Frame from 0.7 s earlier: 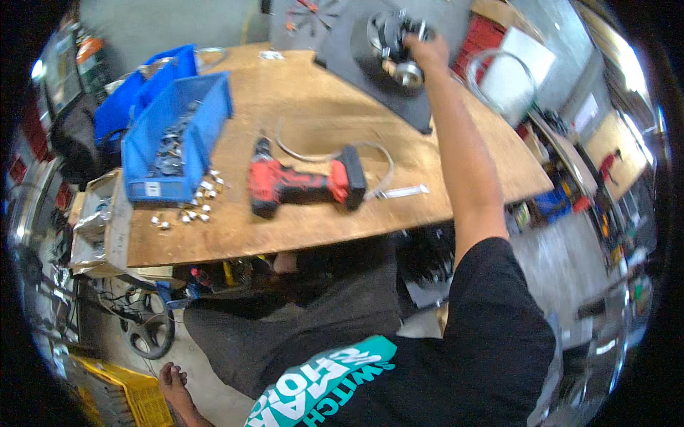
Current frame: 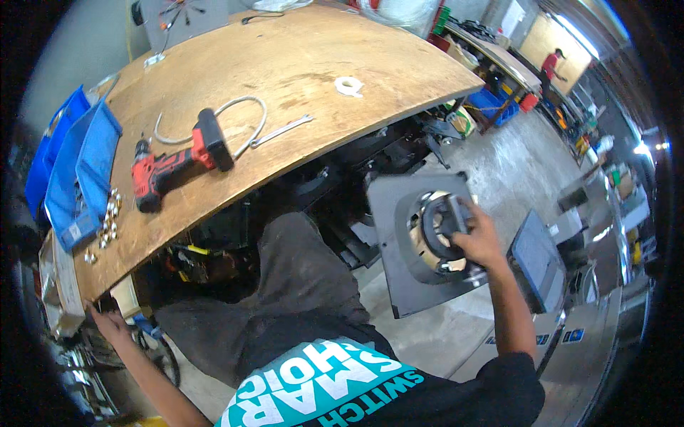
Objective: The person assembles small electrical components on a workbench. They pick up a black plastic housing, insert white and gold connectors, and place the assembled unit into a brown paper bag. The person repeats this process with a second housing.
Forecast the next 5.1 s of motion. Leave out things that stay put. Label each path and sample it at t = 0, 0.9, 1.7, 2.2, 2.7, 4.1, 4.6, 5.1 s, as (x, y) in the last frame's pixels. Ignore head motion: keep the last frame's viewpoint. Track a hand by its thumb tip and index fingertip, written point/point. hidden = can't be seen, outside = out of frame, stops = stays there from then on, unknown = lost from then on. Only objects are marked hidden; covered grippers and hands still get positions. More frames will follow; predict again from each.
black square housing with metal center: (427, 240) (385, 200) (385, 204) (379, 203) (374, 202) (374, 202) (374, 202) hidden
white tape roll: (348, 85) (348, 85) (348, 85) (348, 85) (348, 85) (342, 86) (313, 85) (73, 208)
left hand: (85, 298)/(92, 291) (86, 316)/(92, 310) (90, 314)/(96, 307) (92, 313)/(99, 305) (93, 310)/(98, 301) (91, 300)/(95, 285) (102, 298)/(106, 285) (102, 295)/(103, 284)
right hand: (456, 238)/(460, 203) (379, 185)/(380, 174) (386, 184)/(389, 183) (373, 196)/(379, 177) (343, 225)/(348, 206) (341, 95)/(349, 86) (312, 93)/(319, 91) (76, 212)/(76, 197)

